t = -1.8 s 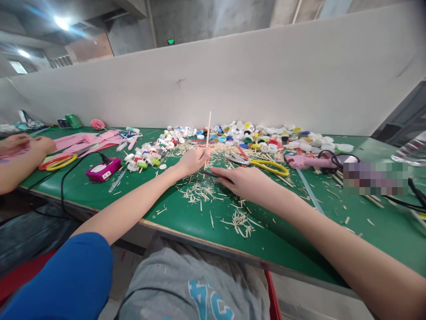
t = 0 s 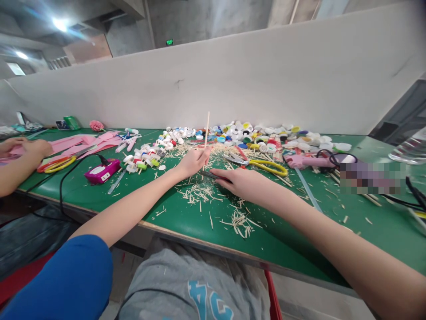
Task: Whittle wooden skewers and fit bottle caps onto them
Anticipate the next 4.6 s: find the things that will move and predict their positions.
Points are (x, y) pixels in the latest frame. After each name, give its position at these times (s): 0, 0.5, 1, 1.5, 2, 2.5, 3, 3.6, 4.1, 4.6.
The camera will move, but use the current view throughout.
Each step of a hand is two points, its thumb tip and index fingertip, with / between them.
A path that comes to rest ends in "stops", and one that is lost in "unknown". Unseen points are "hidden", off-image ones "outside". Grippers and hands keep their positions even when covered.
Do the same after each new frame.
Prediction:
red and black utility knife: (218, 177) (218, 181) (219, 176) (219, 180) (218, 177) (220, 181) (227, 173) (226, 174) (225, 174) (225, 177)
right hand: (218, 181)/(211, 174) (218, 183)/(211, 177) (220, 178)/(212, 170) (219, 183)/(212, 177) (217, 179)/(212, 172) (220, 186)/(212, 174) (228, 178)/(218, 166) (225, 177)/(213, 171) stops

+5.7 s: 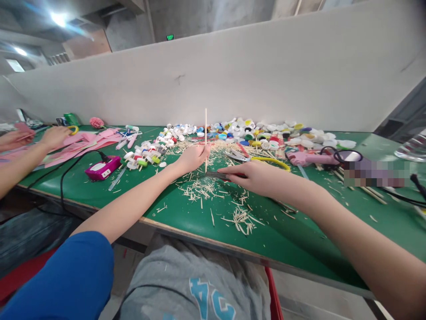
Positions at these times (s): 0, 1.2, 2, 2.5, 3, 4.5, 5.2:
red and black utility knife: (228, 176) (229, 170) (232, 171) (233, 165) (233, 164) (232, 170) (231, 171)
right hand: (228, 177)/(217, 175) (230, 172)/(220, 168) (233, 179)/(227, 163) (232, 170)/(244, 176) (230, 169)/(261, 170) (229, 176)/(254, 178) (229, 178)/(255, 182)

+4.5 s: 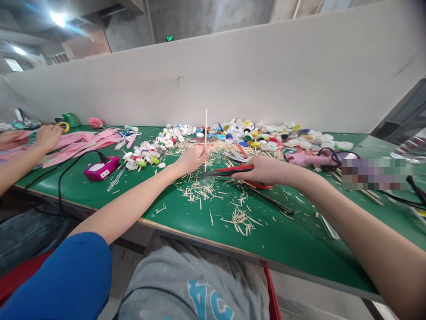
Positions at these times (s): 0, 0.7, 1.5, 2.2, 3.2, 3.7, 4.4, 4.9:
left hand: (210, 145)/(204, 162) (210, 146)/(204, 162) (211, 145)/(204, 163) (210, 145)/(204, 162) (210, 143)/(205, 162) (208, 139)/(204, 154) stops
right hand: (228, 177)/(253, 178) (228, 178)/(255, 183) (227, 181)/(255, 182) (229, 174)/(253, 179) (227, 180)/(252, 183) (228, 177)/(253, 182) (226, 177)/(249, 182) (226, 179)/(254, 188)

